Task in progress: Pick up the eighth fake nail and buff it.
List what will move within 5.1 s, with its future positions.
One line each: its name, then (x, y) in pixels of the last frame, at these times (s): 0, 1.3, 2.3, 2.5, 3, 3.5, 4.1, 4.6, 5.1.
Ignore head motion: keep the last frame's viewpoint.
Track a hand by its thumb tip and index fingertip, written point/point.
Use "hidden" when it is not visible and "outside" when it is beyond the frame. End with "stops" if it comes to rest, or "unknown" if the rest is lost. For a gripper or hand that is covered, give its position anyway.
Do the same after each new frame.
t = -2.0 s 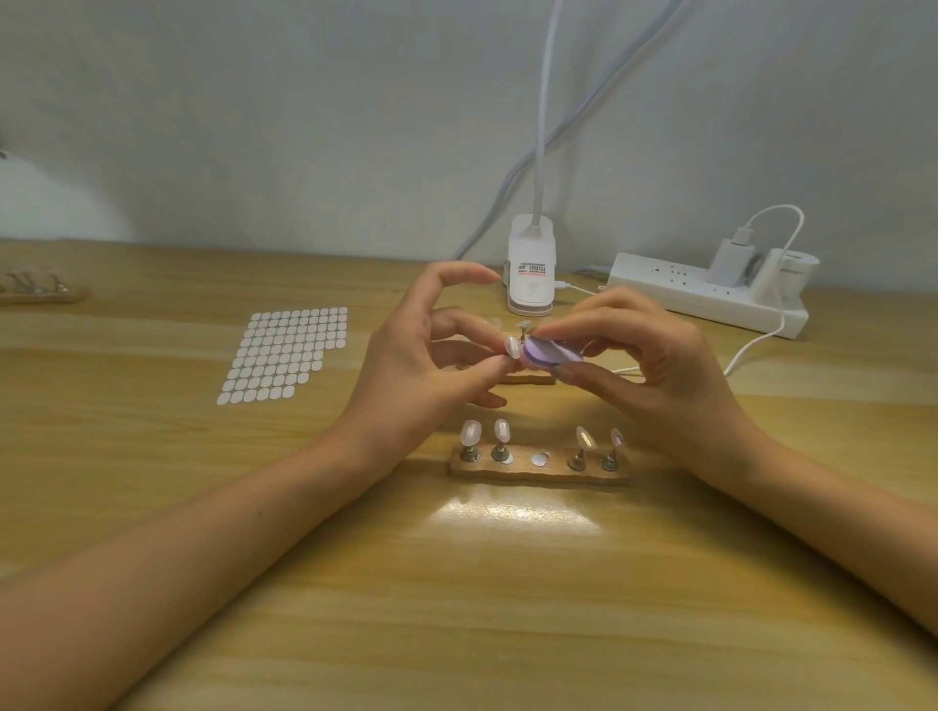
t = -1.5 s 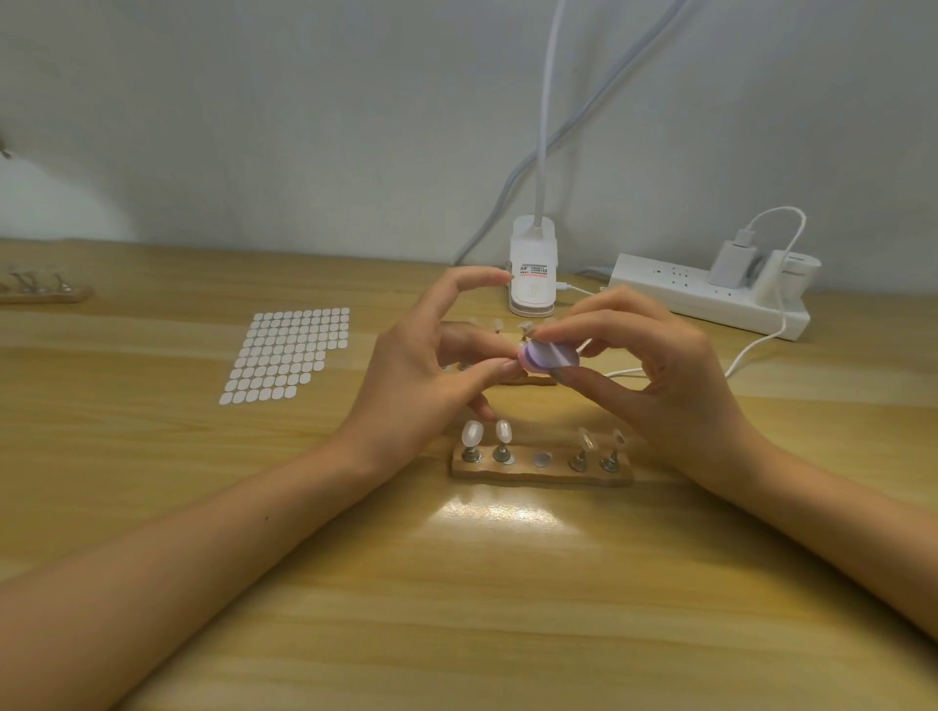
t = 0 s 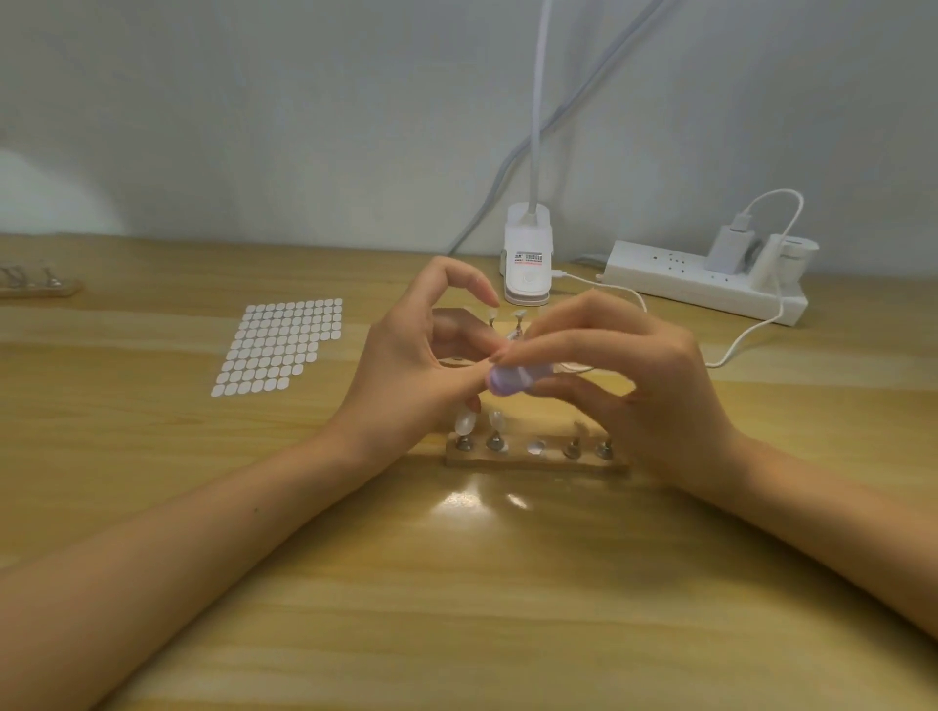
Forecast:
purple and pink nail buffer: (517, 378) (538, 336) (514, 371) (527, 353) (520, 363) (521, 366) (537, 337) (539, 341) (547, 335)
left hand: (528, 359)/(490, 305) (534, 358)/(493, 310) (546, 353)/(492, 313) (536, 364)/(492, 316) (543, 356)/(493, 315) (534, 361)/(491, 321) (526, 359)/(484, 318) stops
right hand: (529, 373)/(513, 339) (546, 351)/(530, 307) (531, 364)/(513, 325) (539, 357)/(522, 316) (534, 363)/(517, 322) (535, 361)/(517, 321) (545, 347)/(528, 310) (545, 347)/(530, 321) (548, 347)/(532, 319)

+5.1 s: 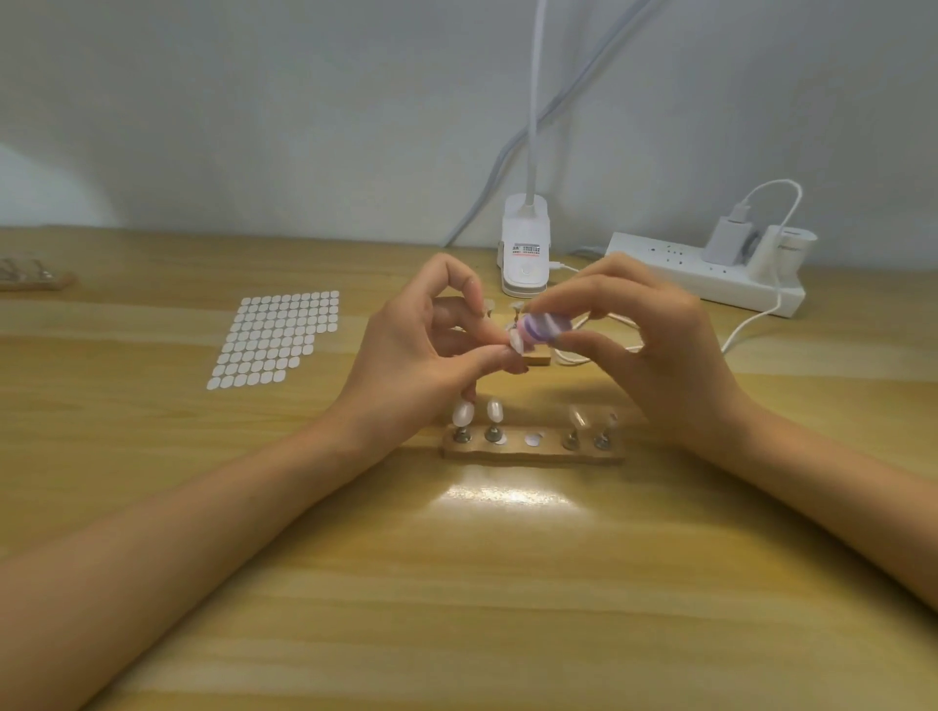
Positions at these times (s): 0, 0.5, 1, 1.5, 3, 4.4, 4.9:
purple and pink nail buffer: (545, 327) (536, 335) (541, 339) (545, 335) (552, 319) (546, 340) (578, 332)
fake nail on metal peg: (516, 342) hidden hidden hidden (526, 345) (517, 354) (549, 438)
left hand: (522, 352)/(478, 313) (529, 358)/(484, 313) (526, 355)/(489, 312) (527, 358)/(480, 316) (524, 349)/(476, 310) (526, 365)/(494, 314) (561, 430)/(571, 348)
right hand: (546, 339)/(530, 310) (546, 338)/(526, 303) (548, 347)/(530, 311) (543, 346)/(529, 311) (554, 332)/(542, 301) (551, 347)/(538, 321) (576, 343)/(569, 323)

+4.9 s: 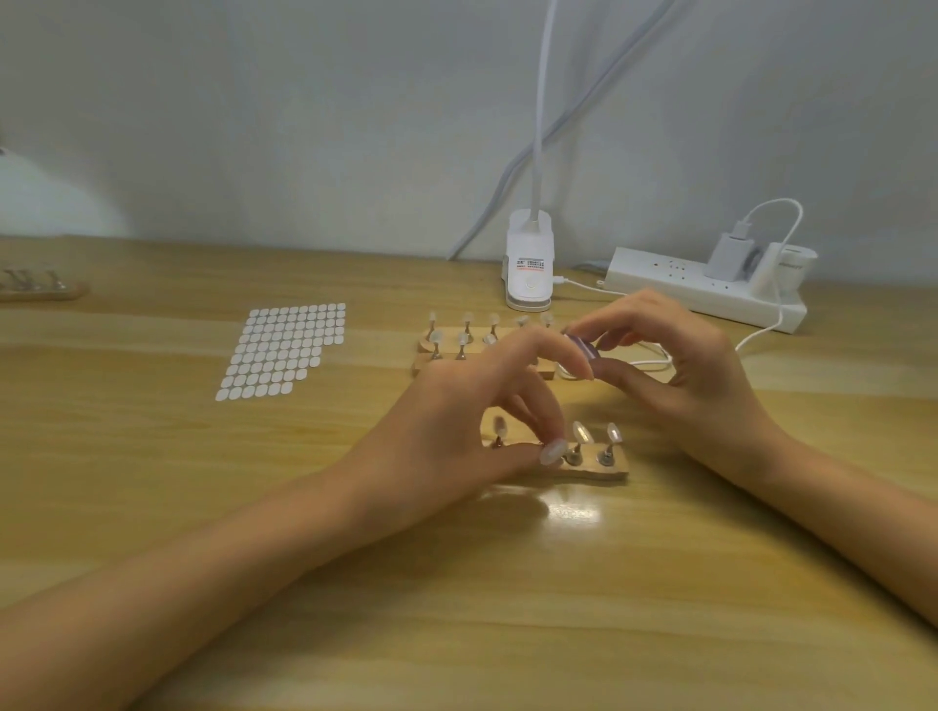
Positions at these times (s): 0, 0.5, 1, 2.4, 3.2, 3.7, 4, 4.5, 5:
purple and pink nail buffer: (582, 347) (576, 346) (578, 328) (550, 358) (528, 381) (539, 362) (542, 362) (527, 382) (533, 372)
fake nail on metal peg: (553, 453) (534, 437) hidden (533, 441) stops
left hand: (564, 446)/(575, 365) (560, 456)/(566, 374) (600, 447)/(632, 354) (531, 387)/(521, 315) (537, 386)/(515, 326) (543, 385)/(516, 329) stops
right hand: (579, 359)/(572, 338) (581, 358)/(572, 335) (585, 343)/(576, 320) (554, 365)/(539, 341) (545, 379)/(528, 348) (552, 369)/(532, 339) (551, 368)/(534, 337) (546, 375)/(529, 344) (546, 374)/(529, 341)

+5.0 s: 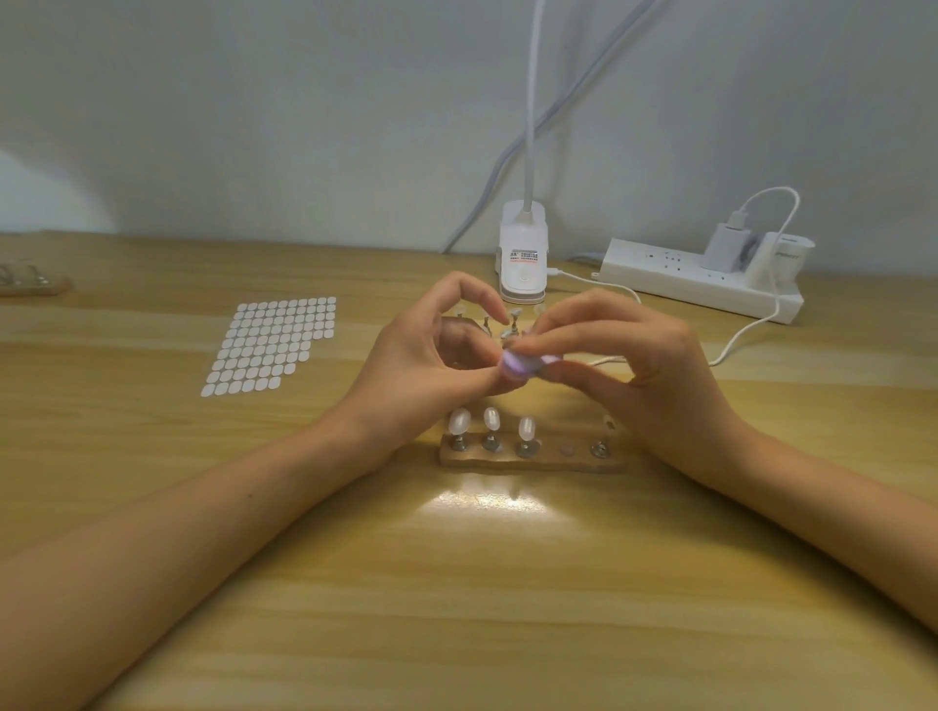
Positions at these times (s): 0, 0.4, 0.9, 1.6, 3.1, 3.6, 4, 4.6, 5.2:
purple and pink nail buffer: (526, 364) (524, 375) (522, 379) (530, 367) (560, 328) (564, 330) (542, 350) (543, 340) (531, 350)
fake nail on metal peg: hidden hidden hidden hidden (530, 362) (510, 339) hidden hidden hidden
left hand: (537, 376)/(510, 322) (536, 375)/(504, 325) (530, 380)/(501, 330) (536, 378)/(492, 330) (532, 373)/(491, 332) (516, 351)/(490, 300) (530, 358)/(492, 300) (526, 362)/(483, 314) (539, 364)/(491, 320)
right hand: (539, 366)/(522, 332) (539, 373)/(522, 339) (539, 371)/(522, 337) (538, 368)/(522, 335) (572, 330)/(558, 295) (568, 339)/(551, 303) (550, 352)/(533, 311) (551, 352)/(532, 312) (545, 352)/(524, 317)

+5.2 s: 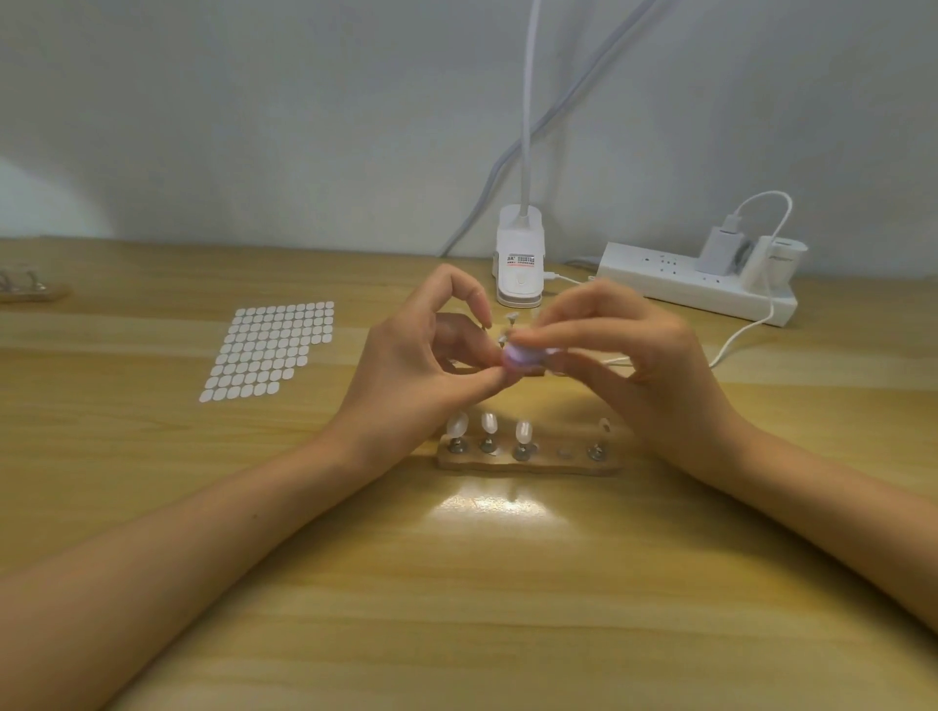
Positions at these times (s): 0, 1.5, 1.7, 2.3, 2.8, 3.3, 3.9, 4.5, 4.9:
purple and pink nail buffer: (528, 355) (525, 356) (528, 361) (536, 347) (537, 344) (533, 350) (528, 345) (513, 378) (525, 348)
right hand: (541, 357)/(521, 321) (542, 360)/(518, 323) (542, 364)/(518, 327) (550, 351)/(526, 310) (552, 345)/(531, 309) (546, 356)/(526, 317) (539, 350)/(518, 314) (516, 381)/(498, 350) (531, 349)/(516, 325)

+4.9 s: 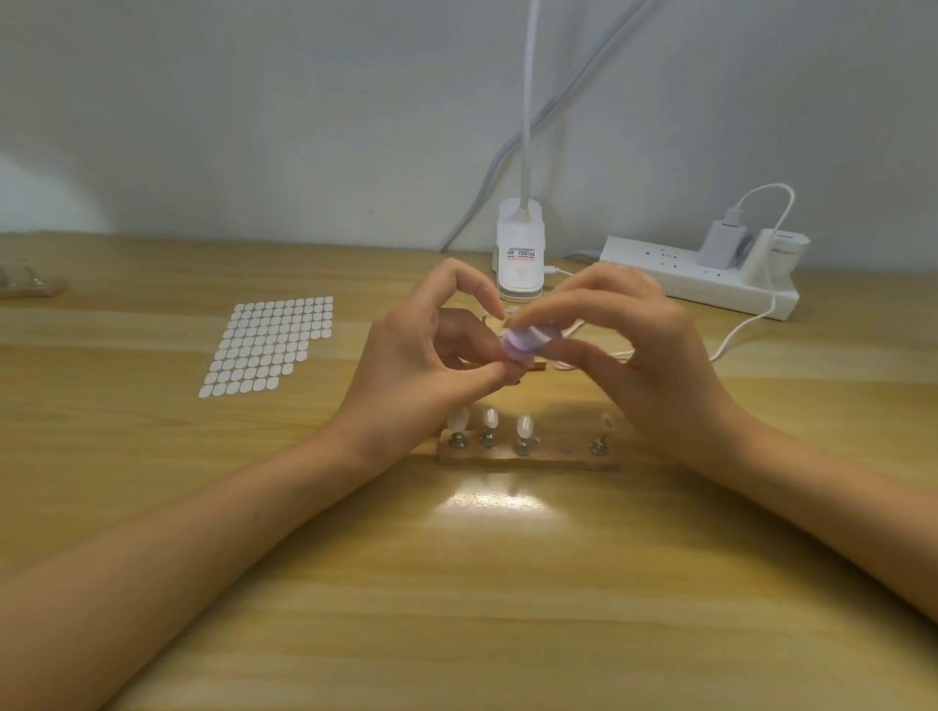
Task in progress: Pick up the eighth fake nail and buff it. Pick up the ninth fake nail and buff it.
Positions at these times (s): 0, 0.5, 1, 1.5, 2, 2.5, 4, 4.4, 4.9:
purple and pink nail buffer: (526, 342) (526, 344) (537, 328) (530, 337) (568, 330) (580, 305) (592, 305) stops
fake nail on metal peg: hidden hidden (524, 356) (523, 360) (508, 344) hidden (562, 431) stops
left hand: (533, 366)/(498, 316) (533, 365)/(496, 318) (528, 367)/(498, 314) (532, 370)/(504, 300) (522, 353)/(498, 280) (598, 436)/(645, 333) (569, 491)/(600, 327) (623, 445)/(632, 351) (596, 439)/(617, 354)
right hand: (532, 343)/(516, 319) (530, 344)/(513, 325) (541, 336)/(521, 316) (539, 341)/(521, 313) (573, 337)/(560, 303) (597, 306)/(575, 283) (613, 302)/(581, 285) (605, 304)/(582, 275) (606, 306)/(586, 277)

